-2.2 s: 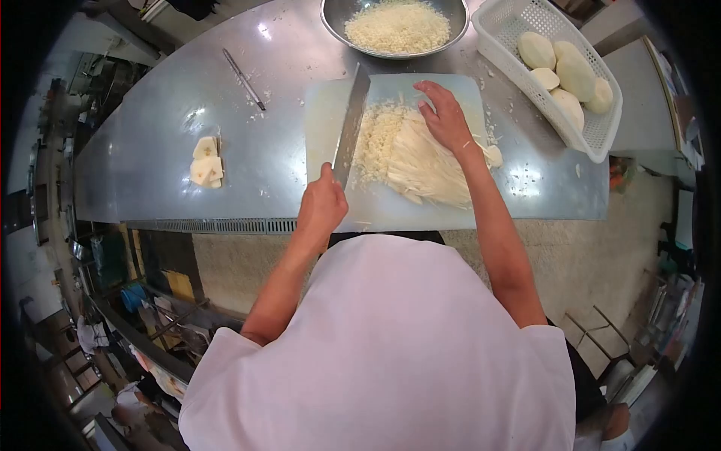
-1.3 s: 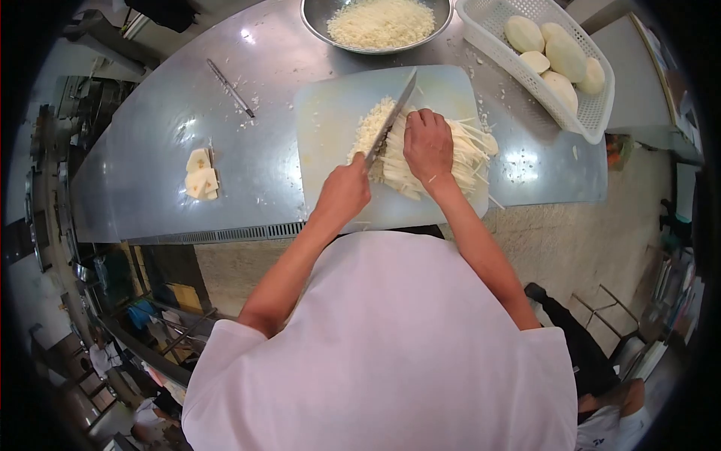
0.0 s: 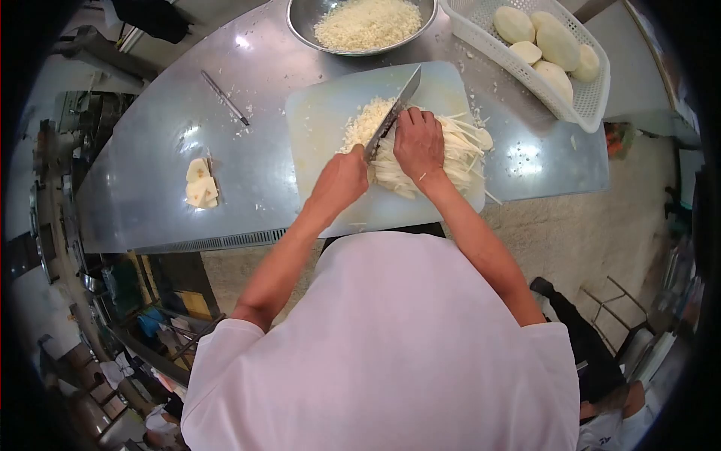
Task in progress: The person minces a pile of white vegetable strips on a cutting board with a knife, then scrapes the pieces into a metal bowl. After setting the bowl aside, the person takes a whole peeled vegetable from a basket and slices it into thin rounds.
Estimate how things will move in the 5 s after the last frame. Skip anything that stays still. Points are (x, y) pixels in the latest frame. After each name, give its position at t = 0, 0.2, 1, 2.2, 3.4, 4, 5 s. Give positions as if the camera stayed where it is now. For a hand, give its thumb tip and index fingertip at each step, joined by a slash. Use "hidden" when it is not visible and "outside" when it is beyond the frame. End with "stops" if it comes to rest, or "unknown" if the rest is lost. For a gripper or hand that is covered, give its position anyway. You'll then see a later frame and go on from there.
steel cleaver with wooden handle: (392, 115) (380, 119) (366, 136) (379, 136) (309, 130) (388, 129) (402, 121)
left hand: (360, 167)/(356, 162) (353, 170)/(350, 163) (348, 195)/(341, 192) (373, 191)/(366, 193) (298, 184)/(297, 171) (365, 181)/(364, 173) (372, 178)/(370, 171)
right hand: (402, 124)/(402, 120) (401, 124)/(403, 120) (392, 147)/(389, 139) (394, 148)/(388, 140) (397, 103)/(391, 95) (406, 132)/(405, 124) (407, 133)/(408, 126)

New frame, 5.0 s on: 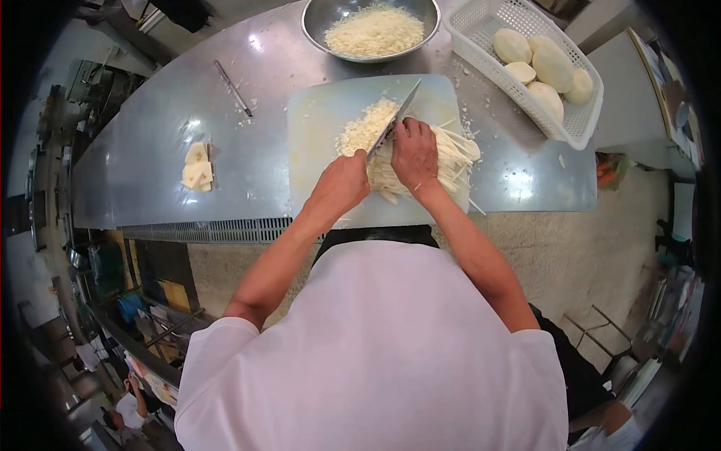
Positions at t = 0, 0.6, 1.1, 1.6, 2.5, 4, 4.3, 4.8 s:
steel cleaver with wooden handle: (393, 122) (366, 125) (383, 132) (375, 147) (376, 138) (398, 128) stops
left hand: (360, 172)/(358, 166) (343, 176)/(339, 173) (364, 188)/(361, 183) (363, 203)/(357, 199) (364, 188)/(357, 187) (367, 181)/(365, 177) (369, 182)/(364, 179) (368, 176)/(364, 173)
right hand: (398, 136)/(399, 129) (399, 139)/(399, 131) (390, 153)/(386, 143) (390, 150)/(386, 141) (391, 149)/(388, 140) (406, 137)/(404, 129) stops

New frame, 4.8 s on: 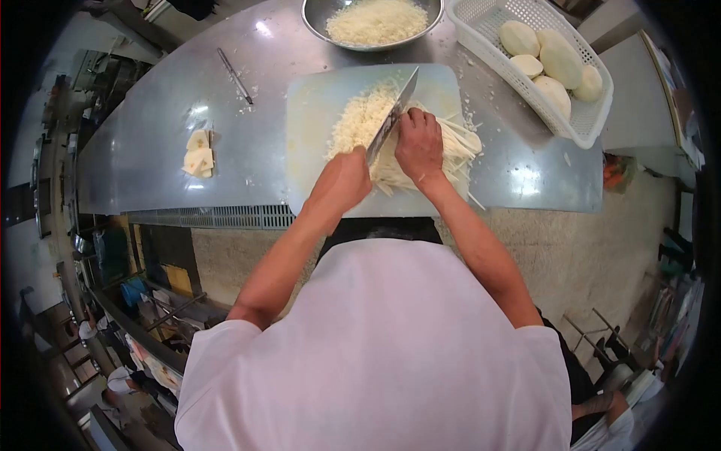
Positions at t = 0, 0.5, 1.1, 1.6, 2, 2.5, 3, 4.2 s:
steel cleaver with wooden handle: (392, 117) (384, 117) (377, 123) (378, 138) (384, 133) (380, 127) (364, 120) (375, 118)
left hand: (363, 166)/(358, 162) (359, 166)/(354, 165) (360, 175)/(354, 171) (363, 199)/(357, 195) (375, 188)/(368, 187) (366, 183)/(361, 181) (350, 169)/(344, 165) (350, 181)/(346, 176)
right hand: (404, 128)/(403, 118) (404, 127)/(404, 120) (396, 146)/(393, 138) (397, 145)/(392, 136) (398, 147)/(393, 139) (397, 143)/(393, 135) (385, 173)/(384, 161) (410, 132)/(411, 126)

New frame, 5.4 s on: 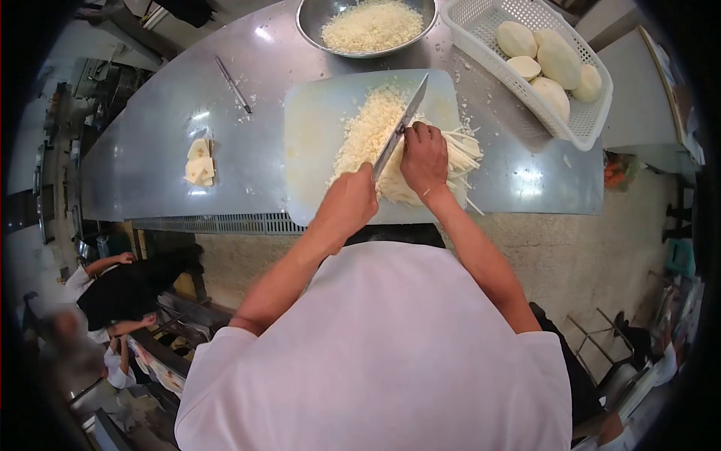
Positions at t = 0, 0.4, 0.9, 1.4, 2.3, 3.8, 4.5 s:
steel cleaver with wooden handle: (400, 129) (402, 131) (380, 122) (367, 119) (399, 128) (395, 131) (378, 124)
left hand: (368, 182)/(367, 179) (374, 186)/(372, 184) (356, 178)/(351, 175) (345, 170)/(342, 165) (374, 178)/(373, 172) (382, 183)/(376, 183) (358, 171)/(353, 161)
right hand: (409, 140)/(409, 132) (409, 141)/(409, 133) (398, 164)/(405, 138) (383, 175)/(398, 136) (400, 154)/(398, 147) (403, 155)/(398, 146) (423, 130)/(420, 119)

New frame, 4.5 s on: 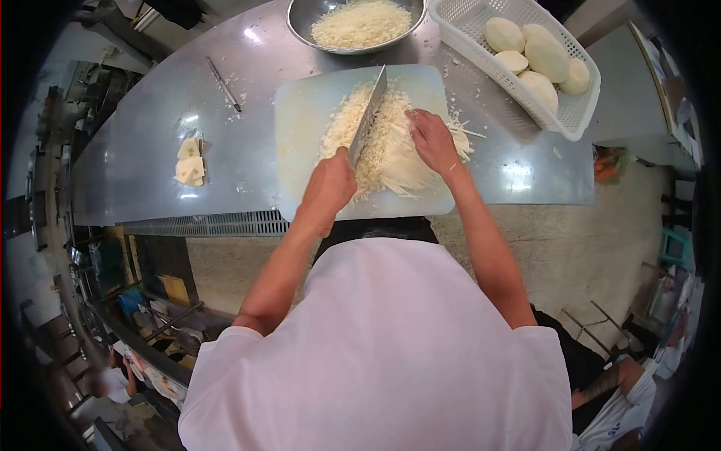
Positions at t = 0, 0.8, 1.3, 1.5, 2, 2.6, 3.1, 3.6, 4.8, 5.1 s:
steel cleaver with wooden handle: (367, 117) (402, 115) (401, 114) (406, 111) (385, 116) (385, 135) (396, 124) (391, 132) (321, 130) (271, 170)
left hand: (349, 164)/(344, 155) (372, 163)/(367, 158) (368, 159)/(363, 156) (376, 160)/(374, 157) (357, 171)/(355, 169) (364, 190)/(359, 185) (378, 175)/(371, 171) (379, 185)/(371, 184) (313, 179)/(306, 169) (279, 202)/(278, 199)
right hand: (412, 124)/(409, 113) (407, 127)/(408, 121) (408, 127)/(408, 120) (408, 128)/(408, 120) (408, 129)/(408, 121) (401, 146)/(397, 136) (402, 146)/(399, 135) (403, 144)/(399, 136) (410, 100)/(411, 86) (417, 129)/(420, 111)

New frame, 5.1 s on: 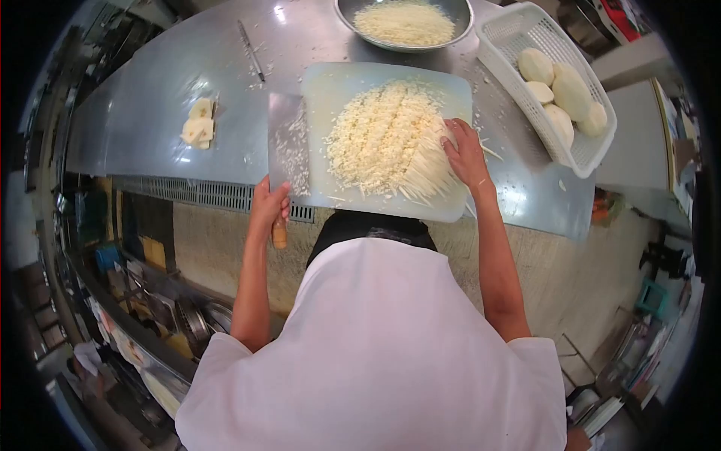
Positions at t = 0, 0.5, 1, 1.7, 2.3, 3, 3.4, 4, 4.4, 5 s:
steel cleaver with wooden handle: (288, 145) (376, 107) (436, 118) (447, 121) (445, 123) (432, 114) (429, 139) (428, 141) (430, 135) (421, 124)
pile of white vegetable strips: (437, 165) (441, 165) (448, 167) (449, 166) (450, 166) (451, 167) (451, 165) (451, 166) (452, 163) (451, 170)
left hand: (290, 180)/(289, 177) (351, 156)/(341, 157) (396, 157)/(392, 154) (411, 153)/(405, 149) (412, 156)/(405, 154) (393, 161)/(390, 158) (397, 185)/(392, 182) (403, 188)/(396, 185) (406, 175)/(398, 173) (393, 168)/(388, 160)
right hand: (443, 136)/(447, 119) (443, 140)/(445, 124) (439, 136)/(442, 129) (440, 138)/(443, 132) (440, 142)/(443, 132) (445, 147)/(446, 136) (432, 157)/(431, 146) (433, 158)/(432, 146) (433, 160)/(432, 146) (450, 145)/(449, 134)

